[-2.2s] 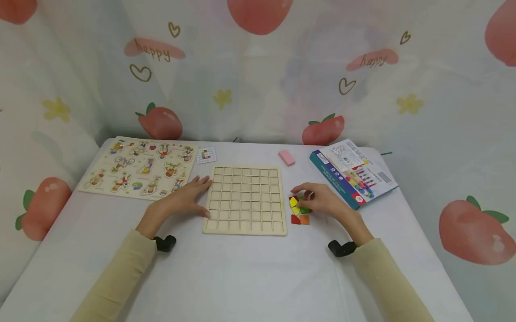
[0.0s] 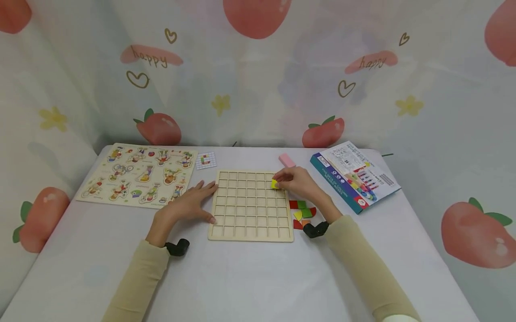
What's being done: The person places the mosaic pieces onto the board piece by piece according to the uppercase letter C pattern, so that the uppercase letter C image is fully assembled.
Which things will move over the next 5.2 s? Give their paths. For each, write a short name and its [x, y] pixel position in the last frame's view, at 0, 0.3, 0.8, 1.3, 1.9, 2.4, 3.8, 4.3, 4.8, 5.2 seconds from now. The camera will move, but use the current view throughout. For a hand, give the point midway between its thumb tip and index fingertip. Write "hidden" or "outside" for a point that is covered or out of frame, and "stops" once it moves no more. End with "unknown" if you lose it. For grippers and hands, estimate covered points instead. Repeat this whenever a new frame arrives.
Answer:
yellow quarter-circle mosaic piece: [275, 183] [268, 182] [261, 183] stops
red square mosaic piece: [293, 205] [293, 205] [293, 205] [293, 205] [293, 205] [293, 205] [293, 204] [295, 201] [292, 196] [283, 194]
right hand: [283, 182] [276, 180] [269, 181] [269, 182] [270, 182] [283, 184] [300, 203] [300, 203] [298, 195] [289, 188]

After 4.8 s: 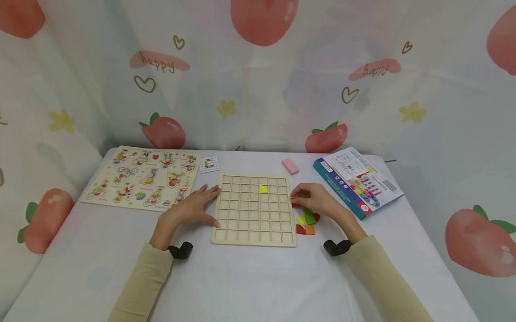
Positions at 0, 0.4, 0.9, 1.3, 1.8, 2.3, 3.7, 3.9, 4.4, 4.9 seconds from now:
red square mosaic piece: [295, 200] [286, 198] [275, 192] [266, 189] [256, 186] stops
right hand: [301, 199] [292, 192] [283, 187] [276, 186] [267, 185] [264, 189] [293, 196] [300, 203] [307, 213] [309, 220]

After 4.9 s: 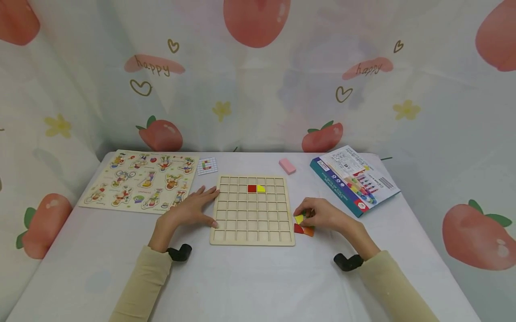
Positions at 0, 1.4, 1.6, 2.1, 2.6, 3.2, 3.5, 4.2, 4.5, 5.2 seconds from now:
yellow quarter-circle mosaic piece: [299, 219] [280, 204] [276, 202] [264, 198] [251, 189] [242, 188] stops
right hand: [306, 218] [287, 202] [281, 198] [272, 196] [262, 186] [252, 185] [252, 185] [257, 181] [268, 182] [290, 191]

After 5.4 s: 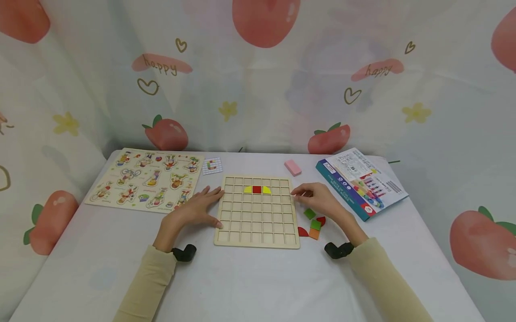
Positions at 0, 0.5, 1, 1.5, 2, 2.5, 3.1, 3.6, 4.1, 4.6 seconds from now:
green square mosaic piece: [310, 214] [310, 214] [310, 214] [309, 213] [306, 208] [289, 203] [267, 198] [258, 196] [251, 196] [248, 197]
right hand: [302, 197] [311, 204] [319, 210] [318, 212] [313, 204] [297, 199] [278, 197] [268, 196] [261, 195] [258, 197]

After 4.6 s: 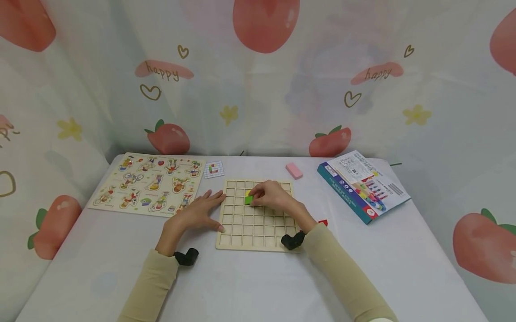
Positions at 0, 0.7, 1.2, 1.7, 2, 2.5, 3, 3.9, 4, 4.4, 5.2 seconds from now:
green square mosaic piece: [317, 229] [317, 229] [317, 229] [317, 229] [317, 229] [317, 229] [317, 228] [301, 219] [299, 218] [288, 214] [265, 208]
right hand: [259, 200] [264, 201] [280, 203] [299, 209] [310, 213] [322, 219] [322, 223] [306, 213] [303, 211] [295, 208] [276, 206]

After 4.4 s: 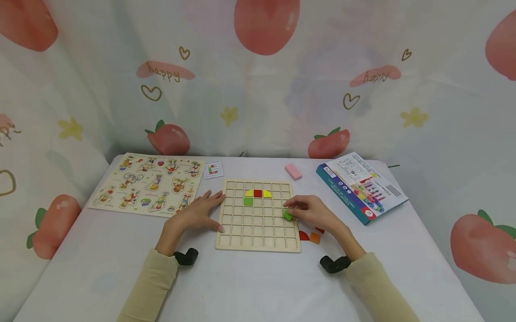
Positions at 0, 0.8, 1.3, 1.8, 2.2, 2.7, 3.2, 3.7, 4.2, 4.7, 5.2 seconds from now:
green square mosaic piece: [288, 215] [265, 209] [255, 208] [249, 208] stops
right hand: [295, 209] [275, 206] [266, 207] [260, 209] [258, 211] [262, 211] [275, 212] [294, 219] [309, 223] [310, 231] [309, 233]

